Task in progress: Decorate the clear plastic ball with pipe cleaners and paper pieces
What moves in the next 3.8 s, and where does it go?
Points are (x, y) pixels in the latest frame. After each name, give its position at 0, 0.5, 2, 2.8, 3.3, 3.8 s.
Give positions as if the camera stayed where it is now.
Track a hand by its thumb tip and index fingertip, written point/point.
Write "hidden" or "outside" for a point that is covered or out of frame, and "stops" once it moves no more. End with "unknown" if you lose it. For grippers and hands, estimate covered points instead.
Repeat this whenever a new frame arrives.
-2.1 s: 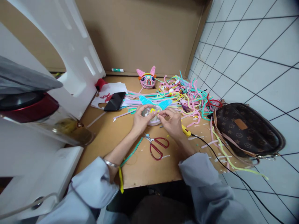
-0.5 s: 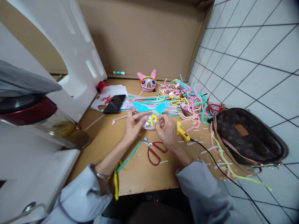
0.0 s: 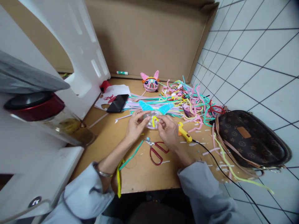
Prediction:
short yellow pipe cleaner: (154, 118) (155, 121) (155, 119) (157, 116) (158, 113) (157, 113)
left hand: (150, 118)/(150, 113) (151, 119)/(153, 116) (152, 120)/(152, 122) (154, 117)/(150, 117) (155, 115)/(154, 112) unknown
right hand: (160, 123)/(154, 119) (159, 121)/(156, 123) (159, 121)/(159, 124) (160, 117)/(161, 119) (161, 114)/(161, 116) (160, 114)/(160, 116)

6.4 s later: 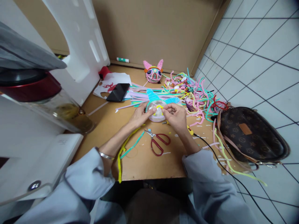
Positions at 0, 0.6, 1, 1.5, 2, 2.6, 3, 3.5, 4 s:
left hand: (157, 109)/(156, 104) (157, 111)/(148, 106) (158, 112)/(152, 109) (159, 112)/(155, 105) (159, 113)/(158, 105) (158, 111)/(159, 105) stops

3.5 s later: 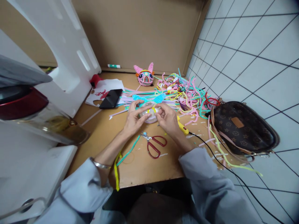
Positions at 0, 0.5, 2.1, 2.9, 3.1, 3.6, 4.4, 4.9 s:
yellow hot glue gun: (182, 127) (182, 127) (180, 100) (177, 105) (176, 106) (174, 106) stops
right hand: (156, 114)/(153, 108) (157, 113)/(151, 111) (171, 109)/(179, 107) (172, 112)/(179, 106) (172, 112)/(178, 105) (173, 113)/(177, 107) (174, 114)/(176, 112) (173, 113)/(175, 110)

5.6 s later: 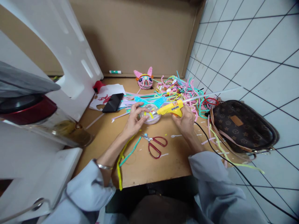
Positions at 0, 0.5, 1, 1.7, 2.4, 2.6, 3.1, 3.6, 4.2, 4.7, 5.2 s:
short yellow pipe cleaner: (150, 113) (150, 113) (150, 113) (148, 112) (143, 109) (143, 109) (144, 109) stops
yellow hot glue gun: (171, 108) (171, 108) (175, 106) (173, 107) (168, 110) (168, 110) (166, 110) (170, 108) (171, 105) (176, 104) (177, 131)
left hand: (150, 116)/(149, 112) (150, 116)/(149, 112) (149, 116)/(149, 111) (148, 114)/(147, 112) (142, 108)/(141, 110) (143, 109)/(141, 111) (143, 110)/(142, 112) stops
right hand: (173, 114)/(175, 112) (173, 114)/(175, 113) (175, 113)/(177, 113) (173, 112)/(176, 112) (172, 115)/(172, 111) (172, 115)/(172, 111) (171, 115)/(171, 109) (174, 113)/(174, 110) (174, 111)/(176, 109) (175, 110)/(178, 108) (179, 137)/(184, 134)

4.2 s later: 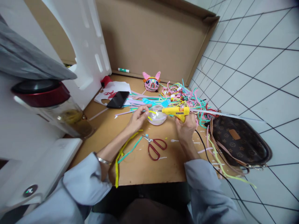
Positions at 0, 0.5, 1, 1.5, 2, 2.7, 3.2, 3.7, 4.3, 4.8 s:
short yellow pipe cleaner: (151, 112) (151, 112) (151, 112) (154, 116) (163, 112) (161, 115) (158, 115) stops
yellow hot glue gun: (177, 111) (182, 110) (178, 137) (179, 140) stops
left hand: (150, 112)/(148, 113) (150, 112)/(148, 114) (150, 112)/(148, 114) (153, 115)/(151, 117) (154, 117)/(153, 114) (155, 121)/(151, 116) (154, 122)/(152, 115) (156, 121)/(152, 115) stops
right hand: (178, 117)/(179, 115) (178, 116)/(182, 114) (178, 142)/(183, 140) (162, 117)/(158, 117) (169, 115)/(167, 117) (167, 118)/(166, 119) (163, 120)/(163, 121) (162, 120)/(161, 122) (169, 118)/(163, 115) (172, 114)/(170, 112)

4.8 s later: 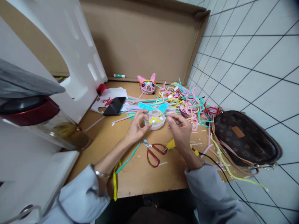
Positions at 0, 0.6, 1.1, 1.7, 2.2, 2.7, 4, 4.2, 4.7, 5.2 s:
left hand: (152, 124)/(147, 122) (152, 124)/(147, 122) (153, 124)/(152, 122) (153, 125)/(152, 120) (152, 125)/(153, 120) (152, 125)/(153, 118) (151, 126)/(154, 120) (151, 125)/(155, 120) (151, 125)/(157, 120) (151, 125)/(155, 118)
right hand: (168, 117)/(166, 115) (161, 123)/(161, 125) (163, 122)/(161, 125) (170, 119)/(168, 114) (164, 122)/(162, 121) (162, 123)/(159, 123) (161, 121)/(161, 125) (161, 121)/(161, 126) (161, 121)/(160, 125) (163, 117)/(163, 123)

